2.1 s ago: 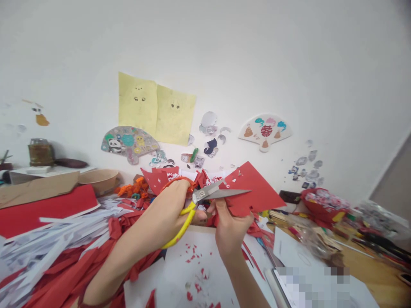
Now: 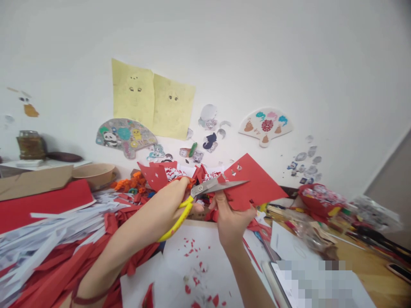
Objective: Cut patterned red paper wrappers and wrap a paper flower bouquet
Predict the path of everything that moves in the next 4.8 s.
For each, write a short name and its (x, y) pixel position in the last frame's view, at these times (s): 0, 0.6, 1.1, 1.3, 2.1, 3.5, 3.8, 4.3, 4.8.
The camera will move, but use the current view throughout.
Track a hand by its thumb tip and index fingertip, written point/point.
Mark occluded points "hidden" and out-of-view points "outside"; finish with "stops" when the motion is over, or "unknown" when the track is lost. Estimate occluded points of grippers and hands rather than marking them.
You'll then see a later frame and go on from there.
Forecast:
yellow and red handled scissors: (195, 192) (193, 192) (192, 193) (192, 192) (188, 185) (196, 188) stops
red paper with cut-out pattern: (250, 182) (246, 178) (242, 175) (240, 173) (235, 171) (230, 189) (229, 191) stops
left hand: (194, 197)/(189, 200) (188, 200)/(184, 200) (184, 200)/(180, 201) (188, 198)/(180, 200) (188, 192)/(177, 192) (197, 196)/(183, 195) (197, 194)/(186, 195) (196, 195)/(188, 195) (194, 198)/(186, 198)
right hand: (218, 187)/(217, 203) (217, 189)/(216, 207) (217, 192)/(217, 203) (218, 189)/(217, 196) (219, 183)/(218, 186) (222, 182)/(221, 182) (222, 179)/(222, 178) (222, 179)/(220, 176) (221, 181)/(225, 176)

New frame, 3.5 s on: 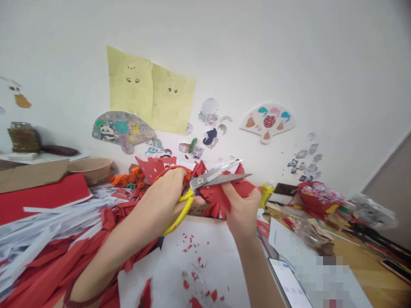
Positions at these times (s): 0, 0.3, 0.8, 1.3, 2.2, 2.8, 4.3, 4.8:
yellow and red handled scissors: (196, 184) (197, 184) (198, 185) (199, 185) (199, 185) (195, 185) (182, 179) (167, 166)
red paper with cut-out pattern: (232, 186) (231, 188) (230, 188) (228, 190) (230, 190) (236, 189) (214, 189) (217, 189)
left hand: (197, 192)/(182, 191) (197, 191)/(185, 191) (196, 191)/(187, 192) (193, 195)/(186, 194) (198, 197)/(187, 194) (184, 193)/(181, 194) (189, 183)/(176, 189) (173, 170)/(161, 178)
right hand: (223, 178)/(222, 178) (224, 176)/(224, 175) (224, 175)/(221, 172) (223, 178)/(227, 172) (224, 177)/(226, 171) (224, 179)/(224, 175) (209, 182)/(209, 181) (212, 181)/(210, 176)

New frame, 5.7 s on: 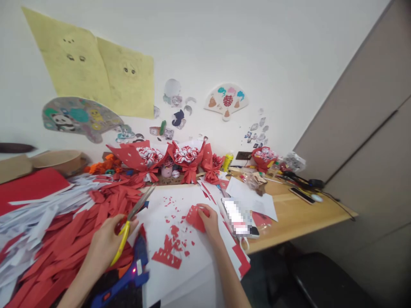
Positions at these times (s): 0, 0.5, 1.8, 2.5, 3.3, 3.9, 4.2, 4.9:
yellow and red handled scissors: (130, 221) (138, 225) (159, 166) (136, 160) (148, 163) (134, 159) (137, 160) (149, 166)
red paper with cut-out pattern: (197, 217) (198, 216) (174, 168) (164, 155) (165, 167) (161, 149) (160, 146) (174, 144)
left hand: (133, 221)/(127, 220) (137, 229)/(133, 222) (168, 166)/(165, 163) (148, 156)/(146, 156) (157, 164)/(154, 163) (150, 152)/(144, 154) (152, 154)/(146, 154) (151, 167)/(146, 164)
right hand: (200, 208)/(198, 205) (200, 208)/(199, 205) (172, 165)/(173, 153) (166, 161)/(167, 161) (167, 157)/(169, 161) (155, 159)/(155, 157) (161, 155)/(162, 157) (174, 150)/(175, 151)

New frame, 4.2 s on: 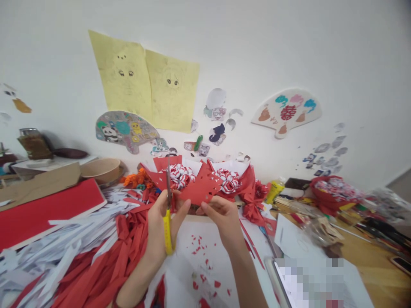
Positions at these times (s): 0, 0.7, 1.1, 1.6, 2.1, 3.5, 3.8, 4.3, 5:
yellow and red handled scissors: (169, 208) (181, 207) (186, 208) (186, 209) (188, 206) (191, 211) (192, 210) (189, 210) (188, 215)
red paper with cut-out pattern: (201, 187) (220, 184) (211, 182) (210, 183) (213, 178) (214, 184) (223, 182) (216, 186) (212, 197)
left hand: (188, 199)/(181, 196) (184, 209)/(178, 205) (189, 213)/(186, 206) (191, 211)/(184, 207) (189, 211)/(186, 209) (192, 213)/(183, 214) (192, 213)/(184, 213) (189, 213)/(183, 208) (191, 222)/(182, 213)
right hand: (202, 203)/(202, 204) (219, 195)/(220, 195) (214, 201)/(215, 201) (213, 201)/(214, 201) (215, 197)/(216, 200) (219, 198)/(220, 193) (216, 198)/(217, 193) (216, 206)/(216, 201) (218, 220)/(215, 212)

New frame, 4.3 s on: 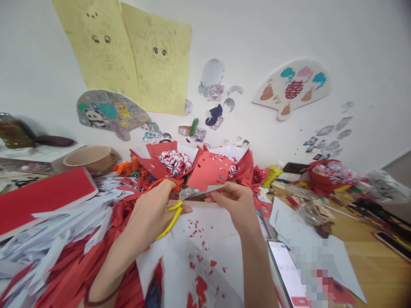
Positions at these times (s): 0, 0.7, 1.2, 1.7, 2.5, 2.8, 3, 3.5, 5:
red paper with cut-out pattern: (209, 171) (206, 183) (205, 183) (206, 180) (211, 170) (212, 168) stops
left hand: (182, 201)/(175, 195) (184, 209)/(174, 201) (182, 207)/(174, 201) (181, 206)/(176, 200) (180, 201)/(174, 202) (183, 201)/(176, 201) (180, 201)/(175, 201) (177, 199)/(170, 195) (180, 204)/(175, 198)
right hand: (210, 193)/(210, 187) (212, 207)/(209, 199) (212, 204)/(209, 197) (212, 199)/(209, 192) (209, 190)/(211, 189) (209, 188)/(210, 186) (207, 186)/(208, 182) (211, 183)/(212, 180) (211, 188)/(211, 181)

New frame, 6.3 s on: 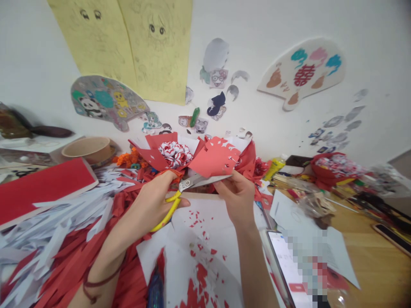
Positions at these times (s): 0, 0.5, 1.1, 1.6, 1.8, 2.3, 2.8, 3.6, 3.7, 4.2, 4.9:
red paper with cut-out pattern: (216, 158) (217, 157) (217, 157) (216, 157) (216, 157) (219, 154) (220, 154) (220, 159) (219, 161) (219, 165) (226, 155)
left hand: (182, 197)/(179, 187) (182, 197)/(178, 190) (180, 194)/(177, 191) (177, 196)/(176, 191) (180, 197)/(176, 191) (183, 199)/(176, 193) (184, 198)/(177, 193) (185, 202)/(175, 197) (185, 203)/(176, 197) (185, 204)/(175, 201) (188, 198)/(177, 196)
right hand: (215, 179)/(214, 171) (215, 178)/(215, 171) (215, 178)/(215, 171) (215, 178)/(216, 171) (214, 179)/(216, 172) (215, 178)/(216, 172) (215, 178)/(216, 176) (218, 183)/(219, 173) (219, 183)/(219, 174) (221, 187)/(219, 179) (220, 181)/(220, 176)

